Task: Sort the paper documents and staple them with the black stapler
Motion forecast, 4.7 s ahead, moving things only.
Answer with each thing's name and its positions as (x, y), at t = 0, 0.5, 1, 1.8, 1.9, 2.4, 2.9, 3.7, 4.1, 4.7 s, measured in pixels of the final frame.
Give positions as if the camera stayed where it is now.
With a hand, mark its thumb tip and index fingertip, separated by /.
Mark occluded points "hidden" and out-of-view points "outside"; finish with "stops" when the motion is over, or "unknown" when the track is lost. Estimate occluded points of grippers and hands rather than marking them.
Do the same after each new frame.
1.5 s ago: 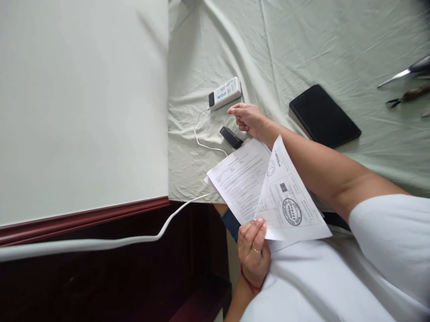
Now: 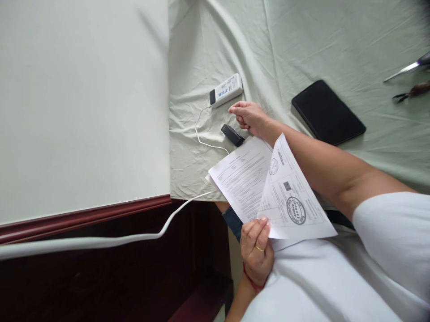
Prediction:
stack of printed white paper documents: (265, 188) (265, 189) (266, 189) (264, 188) (265, 189) (265, 189) (267, 192) (267, 194) stops
left hand: (259, 234)/(272, 224) (260, 234)/(273, 224) (260, 233)/(272, 224) (258, 231)/(271, 222) (259, 231)/(272, 223) (259, 231)/(272, 224) (243, 217)/(245, 219) (238, 202)/(230, 205) (247, 203)/(244, 200) (249, 205)/(248, 199)
right hand: (228, 111)/(235, 109) (230, 111)/(234, 110) (228, 111)/(235, 110) (231, 111)/(233, 110) (231, 111)/(233, 110) (231, 111)/(234, 110) (231, 111)/(232, 111) (230, 112)/(232, 111) (228, 113)/(233, 112) (224, 118)/(227, 119)

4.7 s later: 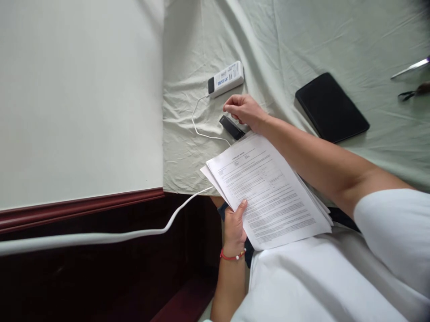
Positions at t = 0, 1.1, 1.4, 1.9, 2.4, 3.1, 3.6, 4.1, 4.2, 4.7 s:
stack of printed white paper documents: (266, 191) (270, 191) (270, 192) (270, 194) (272, 194) (260, 191) (241, 169) (248, 192) (248, 187) (243, 188)
left hand: (247, 199)/(245, 194) (250, 197)/(247, 191) (252, 197)/(249, 189) (253, 198)/(248, 188) (250, 196)/(247, 187) (239, 203)/(235, 188) (225, 197)/(232, 187) (205, 205)/(206, 183) (209, 208)/(208, 188) (212, 214)/(210, 194)
right hand: (224, 108)/(227, 108) (226, 151)/(231, 156) (220, 153)/(227, 157) (218, 159)/(224, 163) unknown

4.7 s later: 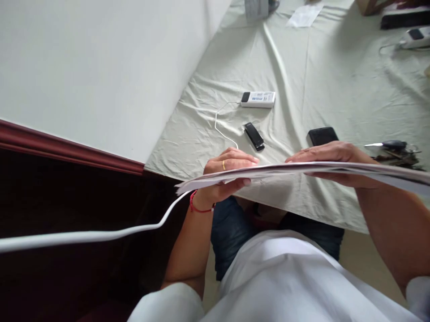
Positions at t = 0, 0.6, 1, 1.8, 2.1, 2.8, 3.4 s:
stack of printed white paper documents: (296, 170) (285, 168) (286, 191) (292, 186) (296, 184) (289, 184) (288, 182)
left hand: (256, 187)/(256, 171) (250, 189)/(249, 172) (252, 189)/(257, 190) (258, 183)/(257, 190) (262, 179)/(260, 185) stops
right hand: (299, 175)/(288, 175) (305, 168)/(303, 175) (297, 175)/(301, 184) (304, 165)/(302, 169) (309, 162)/(306, 168) (245, 125)/(243, 114) (246, 133)/(238, 132)

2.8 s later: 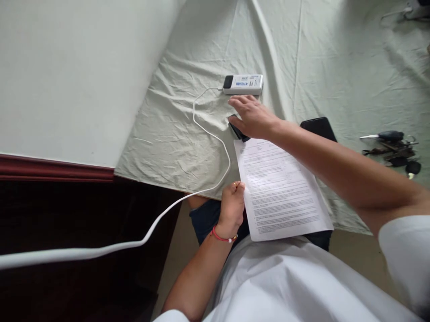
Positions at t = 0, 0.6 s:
right hand: (227, 118)/(224, 103) (230, 126)/(221, 125)

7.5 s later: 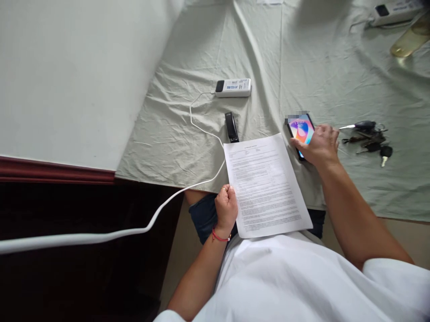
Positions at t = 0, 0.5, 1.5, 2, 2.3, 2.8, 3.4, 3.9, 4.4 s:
stack of printed white paper documents: (265, 186) (265, 186) (266, 186) (266, 186) (266, 186) (266, 186) (263, 188) (253, 189) (252, 179)
left hand: (231, 186)/(235, 191) (231, 187)/(235, 191) (231, 186)/(235, 190) (231, 186)/(235, 190) (231, 187)/(235, 191) (231, 187)/(235, 191) (230, 189)/(234, 192) (224, 192)/(225, 195) (219, 192)/(218, 194)
right hand: (293, 138)/(312, 127) (299, 150)/(297, 141) (310, 141)/(305, 142) (301, 146)/(299, 143) (302, 146)/(300, 143) (302, 146)/(298, 144) (307, 165)/(300, 162) (277, 177)/(277, 164) (276, 168)/(275, 172)

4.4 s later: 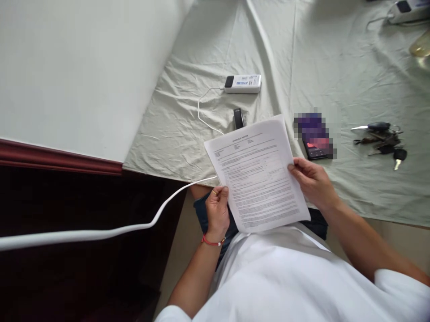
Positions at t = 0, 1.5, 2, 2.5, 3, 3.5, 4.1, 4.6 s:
stack of printed white paper documents: (259, 176) (261, 170) (262, 168) (256, 170) (261, 164) (264, 170) (262, 168) (259, 167)
left hand: (226, 188)/(224, 190) (220, 174)/(224, 172) (220, 174)/(227, 171) (216, 170)/(217, 174) (217, 172)/(218, 175) (223, 173)/(219, 172) (223, 172)/(223, 171) (222, 170)/(220, 173)
right hand: (286, 166)/(284, 170) (283, 142)/(279, 142) (285, 140)/(281, 141) (279, 146)/(279, 146) (291, 136)/(293, 141) (288, 138)/(290, 143) (285, 140)/(286, 145) (282, 142)/(283, 145)

